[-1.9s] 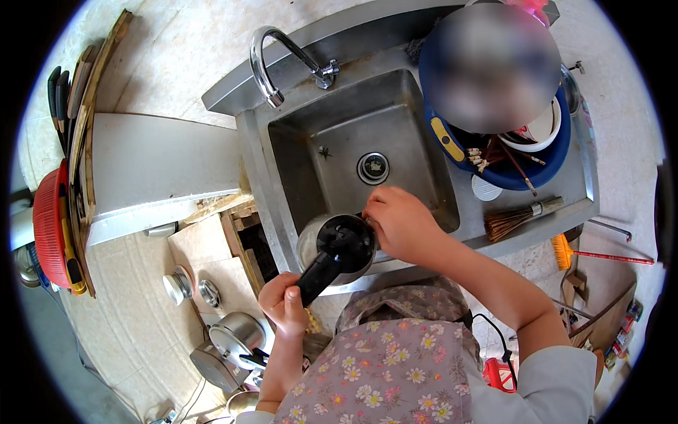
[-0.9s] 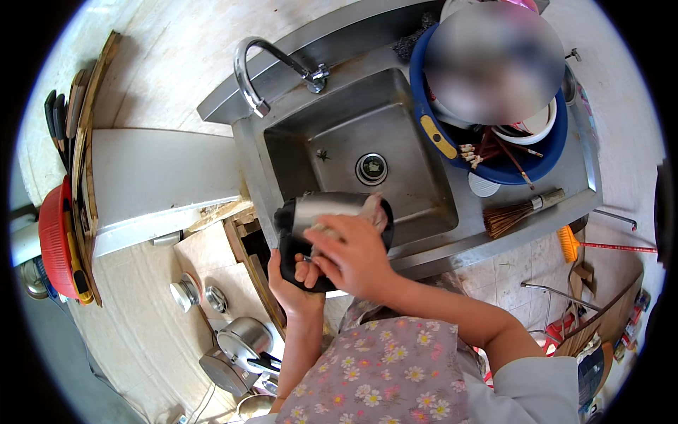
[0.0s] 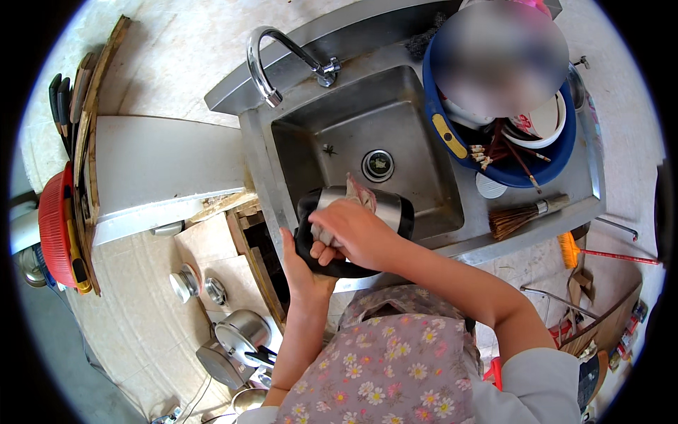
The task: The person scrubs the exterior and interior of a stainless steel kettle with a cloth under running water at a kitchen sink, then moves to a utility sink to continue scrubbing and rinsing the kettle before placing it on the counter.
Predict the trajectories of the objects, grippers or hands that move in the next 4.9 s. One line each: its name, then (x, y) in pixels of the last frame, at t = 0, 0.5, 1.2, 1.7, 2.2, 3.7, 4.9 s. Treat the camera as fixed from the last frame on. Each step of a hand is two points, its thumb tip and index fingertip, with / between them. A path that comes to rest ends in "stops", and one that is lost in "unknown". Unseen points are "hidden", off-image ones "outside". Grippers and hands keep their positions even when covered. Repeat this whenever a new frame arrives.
stainless steel kettle with black handle: (355, 217) (353, 212) (335, 188) (371, 193) (394, 188) (378, 162) (387, 210)
beige dishcloth: (350, 207) (365, 213) (364, 226) (363, 234) (362, 241) (363, 208) (345, 120)
left hand: (280, 228)/(310, 231) (304, 223)/(334, 210) (294, 222)/(341, 196) (385, 230)/(364, 197) (368, 257)/(359, 242) (365, 223)/(374, 212) (343, 91)/(335, 78)
right hand: (333, 248)/(317, 226) (336, 258)/(323, 231) (361, 241)/(363, 214) (387, 189)/(365, 199) (424, 198)/(395, 207) (449, 157)/(427, 167) (447, 211)/(427, 221)

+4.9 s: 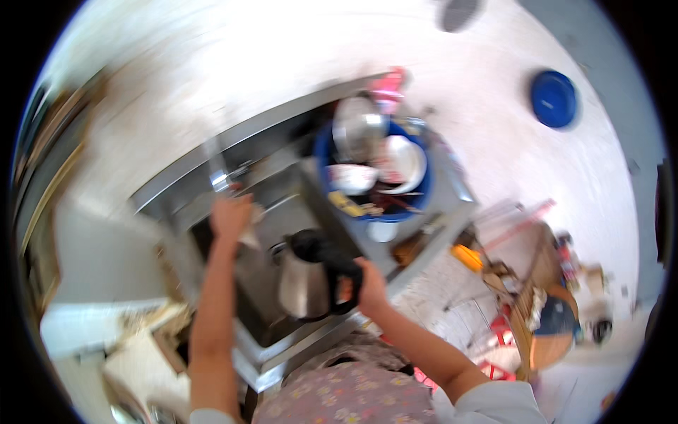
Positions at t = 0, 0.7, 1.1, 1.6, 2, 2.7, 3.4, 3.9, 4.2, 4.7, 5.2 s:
stainless steel kettle with black handle: (311, 278) (325, 262) (318, 260) (306, 264) (296, 260) (379, 274) (327, 274) (337, 264) (342, 262) (354, 264) (371, 273)
beige dishcloth: (250, 223) (235, 222) (272, 238) (274, 240) (263, 241) (269, 256) (254, 272) (270, 261) (267, 246) (281, 246) (248, 168)
left hand: (245, 198)/(235, 188) (232, 205)/(230, 194) (255, 222)/(264, 221) (276, 236)/(276, 233) (251, 225)/(248, 229) (260, 249)/(264, 247) (252, 264)/(253, 262) (251, 255)/(258, 254) (251, 245)/(258, 239) (272, 230)/(269, 234) (233, 159)/(235, 162)
right hand: (356, 258)/(345, 272) (360, 247)/(345, 256) (369, 245)/(358, 256) (342, 244)/(332, 257) (338, 233)/(328, 250) (443, 257)/(423, 279) (379, 249)/(372, 275) (390, 233)/(373, 246) (399, 231)/(381, 247) (411, 238)/(392, 249) (434, 255)/(420, 278)

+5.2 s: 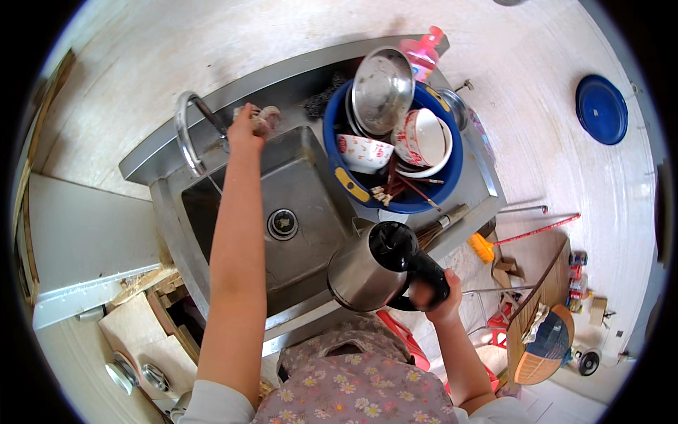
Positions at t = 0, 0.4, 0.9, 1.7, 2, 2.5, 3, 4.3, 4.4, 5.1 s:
stainless steel kettle with black handle: (376, 268) (416, 299) (426, 396) (428, 380) (414, 357) (420, 360) (439, 422) outside outside (532, 416)
beige dishcloth: (262, 120) (277, 228) (275, 239) (262, 251) (302, 270) (433, 335) outside outside outside hidden
chrome kitchen faucet handle: (242, 114) (239, 129) (239, 129) (239, 129) (239, 129) (239, 129) (239, 129) hidden hidden hidden
left hand: (246, 108)/(248, 111) (275, 217)/(271, 216) (276, 223)/(278, 228) (272, 248)/(267, 243) (303, 270)/(305, 251) (424, 344)/(441, 327) outside outside outside (529, 405)/(527, 405)
right hand: (451, 267)/(428, 288) (476, 323)/(447, 337) outside (456, 405)/(440, 411) (451, 379)/(434, 387) (446, 381)/(429, 382) outside outside outside (534, 418)/(532, 419)

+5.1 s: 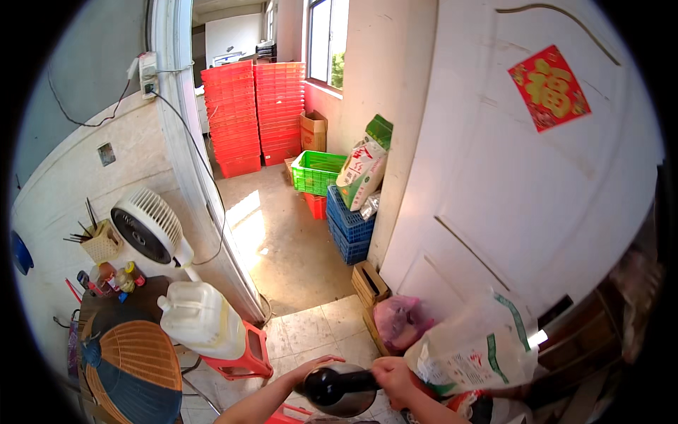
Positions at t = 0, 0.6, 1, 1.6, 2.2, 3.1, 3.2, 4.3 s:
stainless steel kettle with black handle: (341, 388) (312, 213) (290, 167) (248, 150) (193, 166) (126, 154) (124, 154) (91, 170)
beige dishcloth: hidden hidden (272, 188) (246, 171) (192, 156) (120, 161) (118, 162) (81, 175)
left hand: (337, 367)/(346, 364) (297, 238)/(299, 240) (275, 187)/(270, 186) (246, 168)/(246, 170) (193, 158)/(189, 153) (123, 161)/(118, 161) (121, 161)/(116, 161) (83, 174)/(78, 176)
right hand: (373, 368)/(373, 374) (338, 203)/(327, 204) (302, 160)/(297, 164) (255, 144)/(253, 147) (196, 159)/(193, 166) (126, 152)/(123, 154) (124, 152)/(122, 154) (93, 161)/(93, 163)

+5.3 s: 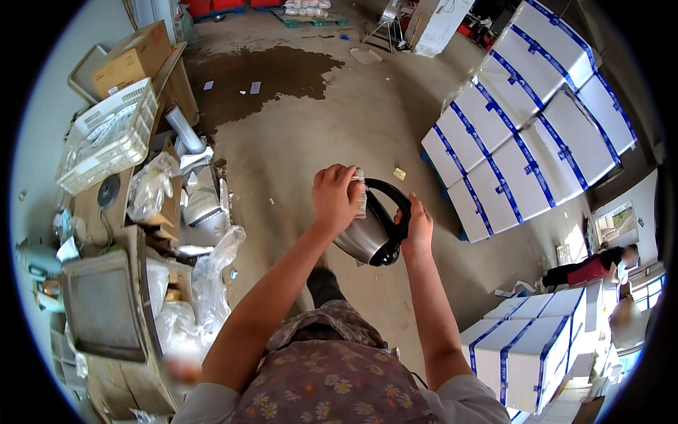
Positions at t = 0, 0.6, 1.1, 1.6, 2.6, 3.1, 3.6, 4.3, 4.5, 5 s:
stainless steel kettle with black handle: (371, 228) (329, 90) (317, 82) (300, 70) (246, 39) (193, 31) (129, 41) (96, 54) (93, 59) (87, 56)
beige dishcloth: (357, 193) (222, 121) (219, 80) (198, 87) (170, 42) (153, 45) (129, 36) (99, 52) (89, 61) (84, 57)
left hand: (359, 188)/(354, 168) (221, 116)/(221, 114) (219, 77)/(221, 77) (195, 84)/(195, 87) (167, 41)/(167, 43) (150, 46)/(151, 47) (128, 36)/(127, 38) (97, 52)/(97, 53) (90, 59)/(88, 63) (83, 58)/(84, 57)
right hand: (412, 195)/(405, 203) (361, 93)/(355, 91) (340, 75)/(336, 75) (307, 64)/(309, 66) (254, 33)/(250, 34) (198, 28)/(196, 29) (135, 37)/(133, 38) (98, 51)/(99, 55) (92, 57)/(95, 59) (87, 58)/(88, 56)

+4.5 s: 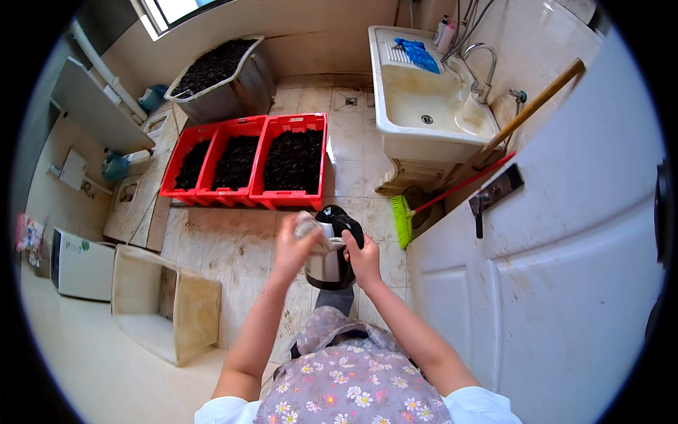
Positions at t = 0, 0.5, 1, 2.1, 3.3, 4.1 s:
stainless steel kettle with black handle: (333, 249) (402, 145) (406, 89) (406, 77) (439, 92) (441, 82)
beige dishcloth: (314, 232) (384, 134) (423, 85) (434, 82) (451, 69) (443, 64)
left hand: (321, 232)/(309, 222) (377, 135)/(386, 131) (417, 90)/(427, 88) (431, 82)/(439, 82) (445, 70)/(454, 67) (434, 66)/(445, 62)
right hand: (344, 236)/(345, 247) (381, 167)/(393, 160) (399, 100)/(406, 95) (399, 79)/(403, 78) (437, 88)/(449, 103) (456, 80)/(441, 91)

